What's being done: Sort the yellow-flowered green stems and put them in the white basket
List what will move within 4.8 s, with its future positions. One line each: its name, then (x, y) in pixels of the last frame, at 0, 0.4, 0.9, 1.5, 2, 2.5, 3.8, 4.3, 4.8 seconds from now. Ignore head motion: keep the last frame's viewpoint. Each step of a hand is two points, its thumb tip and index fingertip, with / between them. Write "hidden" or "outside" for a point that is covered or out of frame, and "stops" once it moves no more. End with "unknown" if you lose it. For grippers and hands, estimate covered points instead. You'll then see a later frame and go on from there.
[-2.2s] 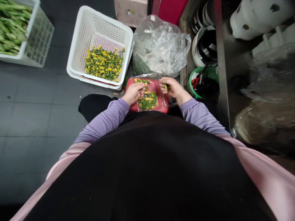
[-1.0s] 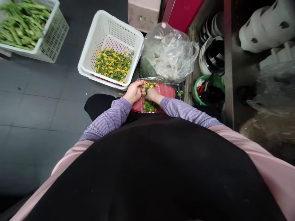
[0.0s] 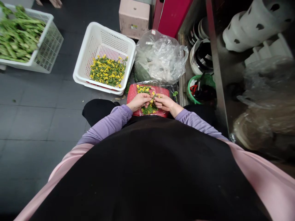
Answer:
bunch of yellow-flowered green stems: (156, 98) (154, 99) (156, 100) (159, 102) (151, 89) (156, 92) (161, 98) (160, 98) (155, 99)
left hand: (154, 99)/(150, 101) (151, 101)/(149, 103) (150, 101)/(151, 101) (152, 103)/(152, 106) (150, 108)/(154, 110) (151, 99)/(150, 100) (155, 100)/(153, 101) (157, 101)/(153, 102) (153, 104)/(152, 105)
right hand: (151, 98)/(153, 99) (149, 99)/(151, 100) (153, 101)/(150, 100) (156, 102)/(157, 103) (150, 90)/(149, 89) (150, 95)/(153, 96) (156, 95)/(156, 96) (153, 94)/(155, 97) (148, 98)/(152, 97)

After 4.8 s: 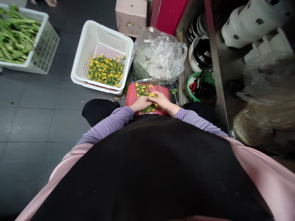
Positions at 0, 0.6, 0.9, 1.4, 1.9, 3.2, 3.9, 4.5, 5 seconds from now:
bunch of yellow-flowered green stems: (154, 98) (158, 99) (164, 98) (155, 98) (156, 99) (152, 92) (157, 103) (161, 102) (150, 93)
left hand: (152, 103)/(151, 104) (154, 99)/(153, 103) (149, 89)/(155, 100) (153, 93)/(155, 98) (151, 101)/(151, 102) (149, 98)/(148, 99) (152, 100)/(152, 101) (150, 102)/(148, 104) (147, 102)/(147, 103)
right hand: (147, 97)/(151, 96) (151, 93)/(156, 95) (160, 94)/(160, 93) (150, 101)/(149, 100) (154, 101)/(152, 101) (149, 96)/(148, 95) (150, 101)/(152, 102) (154, 102)/(154, 102) (150, 96)/(149, 97)

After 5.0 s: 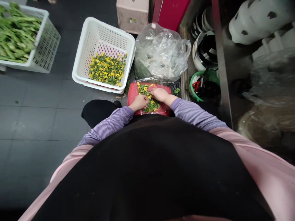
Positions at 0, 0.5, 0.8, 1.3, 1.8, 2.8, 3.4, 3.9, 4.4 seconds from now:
bunch of yellow-flowered green stems: (152, 92) (161, 99) (163, 97) (150, 96) (160, 100) (148, 96) (163, 97) (150, 89) (158, 96)
left hand: (149, 102)/(149, 103) (155, 100)/(154, 101) (147, 92)/(146, 94) (146, 93)/(146, 94) (156, 102)/(154, 104) (148, 93)/(145, 96) (155, 104)/(154, 107) (153, 107)/(153, 109) (152, 99)/(151, 101)
right hand: (152, 96)/(151, 96) (153, 96)/(155, 97) (157, 95)/(157, 95) (151, 101)/(151, 101) (152, 99)/(154, 99) (149, 99)/(149, 99) (159, 94)/(160, 94) (152, 93)/(150, 91) (154, 98)/(156, 99)

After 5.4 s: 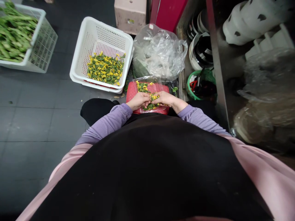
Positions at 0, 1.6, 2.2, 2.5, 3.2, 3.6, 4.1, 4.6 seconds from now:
bunch of yellow-flowered green stems: hidden hidden hidden (148, 90) (154, 97) (156, 97) (153, 90) (153, 86)
left hand: (151, 100)/(150, 102) (150, 105)/(151, 107) (150, 106)/(152, 106) (149, 96)/(148, 100) (149, 102)/(152, 104) (150, 102)/(153, 104) (148, 106)/(152, 105) (148, 100)/(149, 99)
right hand: (151, 103)/(152, 101) (104, 42)/(108, 46) (143, 89)/(140, 88) (148, 91)/(147, 90) (154, 100)/(152, 100) (155, 98)/(154, 98) (152, 92)/(151, 93) (148, 88)/(152, 88)

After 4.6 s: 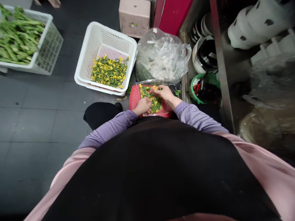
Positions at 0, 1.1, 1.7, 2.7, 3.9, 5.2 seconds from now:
bunch of yellow-flowered green stems: (157, 90) (152, 93) (158, 101) (151, 91) (159, 100) (153, 92)
left hand: (151, 104)/(152, 103) (152, 109)/(155, 108) (154, 104)/(155, 107) (153, 112)/(157, 109) (152, 101)/(153, 103) (151, 109)/(153, 109)
right hand: (152, 91)/(155, 91) (153, 96)/(151, 94) (158, 104)/(155, 104) (150, 94)/(151, 95) (159, 106)/(158, 105) (151, 95)/(152, 95)

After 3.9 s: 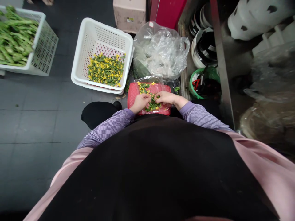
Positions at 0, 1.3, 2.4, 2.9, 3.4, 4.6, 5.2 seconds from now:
bunch of yellow-flowered green stems: (157, 97) (151, 89) (151, 89) (151, 90) (152, 92) (150, 89) (155, 83)
left hand: (150, 99)/(151, 100) (149, 107)/(151, 106) (153, 106)/(152, 110) (151, 107)/(151, 108) (151, 102)/(150, 104) stops
right hand: (157, 103)/(156, 102) (149, 92)/(150, 93) (147, 90)/(149, 91) unknown

